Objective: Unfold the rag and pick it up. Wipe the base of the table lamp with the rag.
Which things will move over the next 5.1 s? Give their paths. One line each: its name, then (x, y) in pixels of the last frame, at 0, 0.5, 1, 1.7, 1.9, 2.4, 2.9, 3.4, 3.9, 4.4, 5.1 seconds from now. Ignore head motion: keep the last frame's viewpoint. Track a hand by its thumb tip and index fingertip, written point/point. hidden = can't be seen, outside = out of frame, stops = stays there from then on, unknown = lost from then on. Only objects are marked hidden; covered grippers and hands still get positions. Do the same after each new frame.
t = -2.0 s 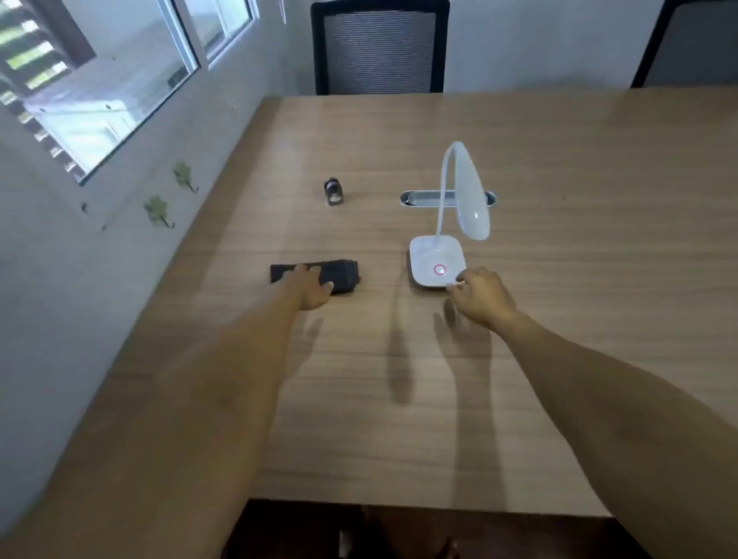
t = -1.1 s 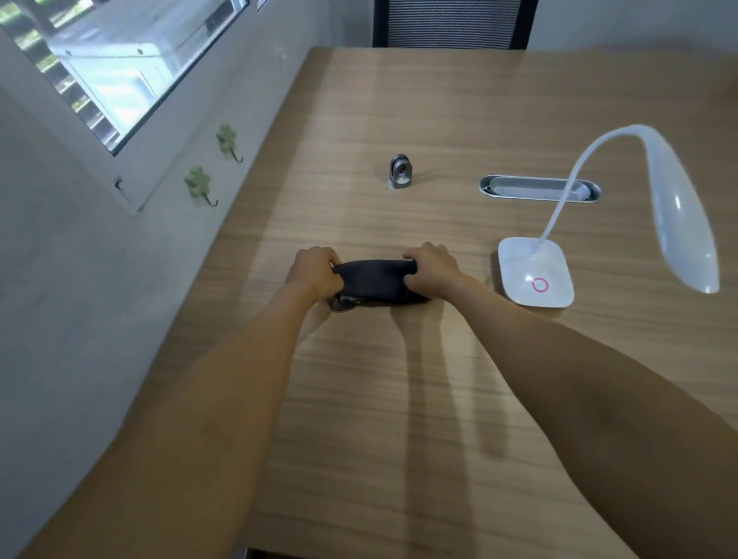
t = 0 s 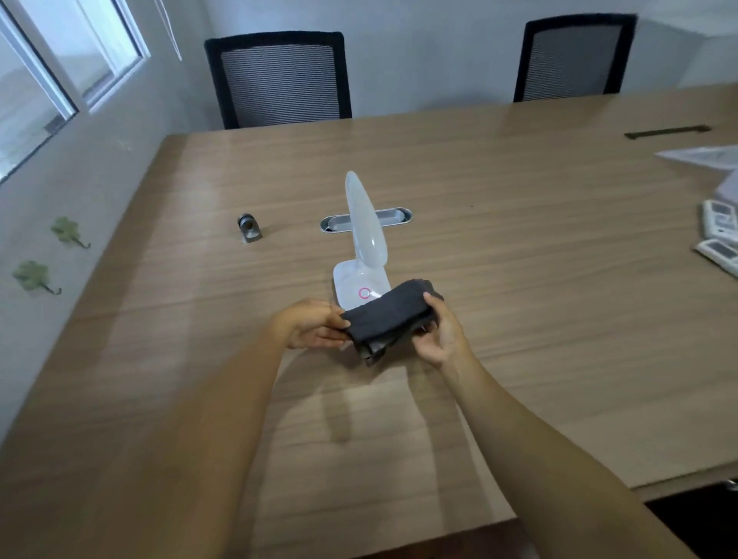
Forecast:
dark gray rag: (390, 317) (416, 290) (358, 260) (364, 271) (356, 279) (377, 299) (375, 298) (361, 282) (359, 286) (361, 325) (370, 322)
left hand: (346, 329)/(347, 319) (322, 207)/(323, 228) (363, 171)/(357, 178) (363, 175)/(359, 179) (362, 174)/(359, 178) (365, 173)/(359, 179) (370, 169)/(361, 178) (366, 173)/(359, 180) (369, 171)/(361, 179) (369, 173)/(359, 180) (363, 175)/(358, 178)
right hand: (420, 294)/(412, 294) (424, 273)/(425, 256) (377, 273)/(370, 261) (391, 279)/(377, 274) (366, 294)/(356, 280) (394, 298)/(376, 297) (397, 310)/(378, 284) (367, 293)/(367, 271) (376, 292)/(364, 286) (364, 324)/(348, 327) (380, 333)/(356, 328)

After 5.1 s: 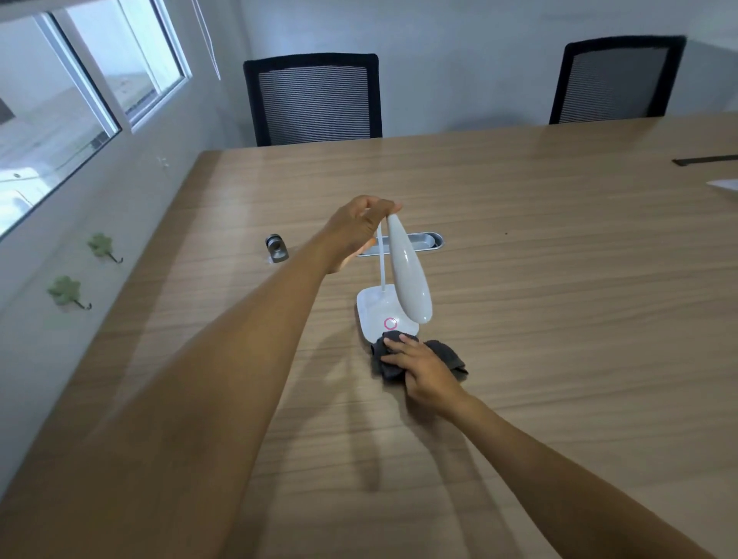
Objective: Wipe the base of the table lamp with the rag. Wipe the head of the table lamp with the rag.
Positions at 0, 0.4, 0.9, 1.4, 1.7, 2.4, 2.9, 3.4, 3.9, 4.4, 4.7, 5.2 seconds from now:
dark gray rag: (398, 357) (387, 314) (430, 339) (439, 370) (438, 361) (423, 228) (431, 239) (448, 291) (457, 319) (445, 310) (436, 253) (455, 234)
left hand: (402, 206)/(395, 209) (401, 206)/(396, 210) (405, 204)/(398, 209) (403, 205)/(397, 208) (403, 206)/(396, 209) (396, 218)/(389, 224) (404, 206)/(396, 221) (407, 208)/(396, 211) (403, 206)/(394, 209) (408, 205)/(396, 209) (404, 204)/(393, 209) (408, 208)/(398, 215)
right hand: (409, 370)/(383, 361) (397, 331)/(387, 307) (439, 333)/(435, 297) (457, 373)/(432, 365) (428, 351)/(471, 358) (431, 242)/(410, 205) (446, 252)/(413, 217) (447, 302)/(429, 265) (442, 314)/(450, 303) (424, 296)/(446, 286) (427, 236)/(445, 230) (443, 228)/(452, 209)

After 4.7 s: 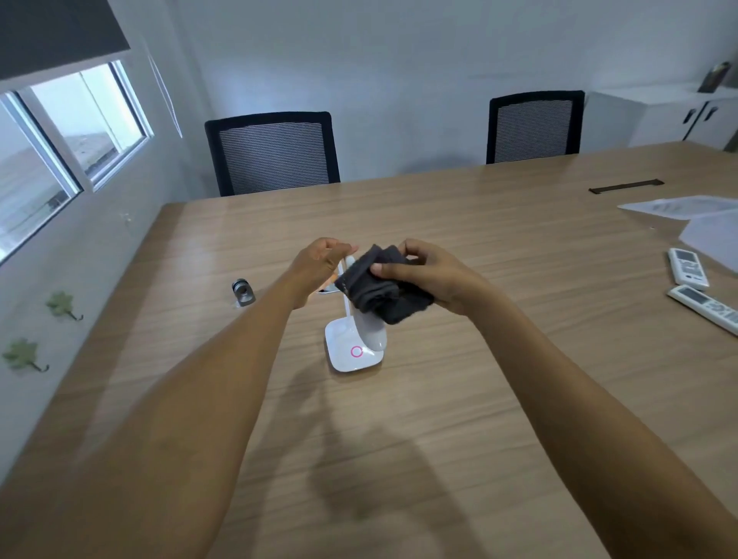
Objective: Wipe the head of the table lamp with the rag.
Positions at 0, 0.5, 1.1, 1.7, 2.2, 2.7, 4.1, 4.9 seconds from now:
dark gray rag: (383, 286) (396, 268) (368, 288) (371, 277) (380, 294) (385, 316) (392, 313) (385, 269)
right hand: (373, 272)/(389, 265) (386, 264)/(392, 248) (395, 289)/(369, 268) (397, 277)/(371, 258) (413, 296)/(383, 275) (418, 318)/(383, 294) (406, 316)/(395, 281) (396, 276)/(393, 246)

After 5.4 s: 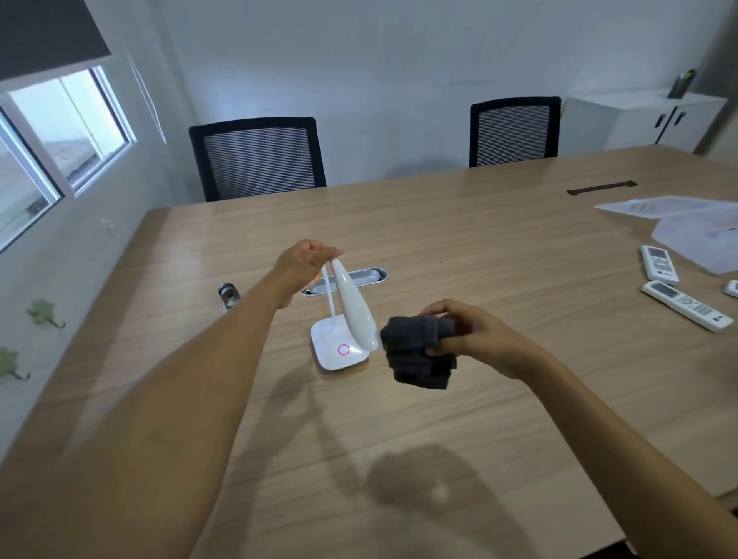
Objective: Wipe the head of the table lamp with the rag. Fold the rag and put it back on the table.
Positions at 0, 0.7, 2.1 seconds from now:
dark gray rag: (419, 350) (322, 404) (219, 439)
left hand: (341, 247)/(332, 251) (298, 402)/(297, 384) (179, 440)/(180, 438)
right hand: (430, 353)/(421, 325) (325, 395)/(325, 387) (253, 421)/(233, 419)

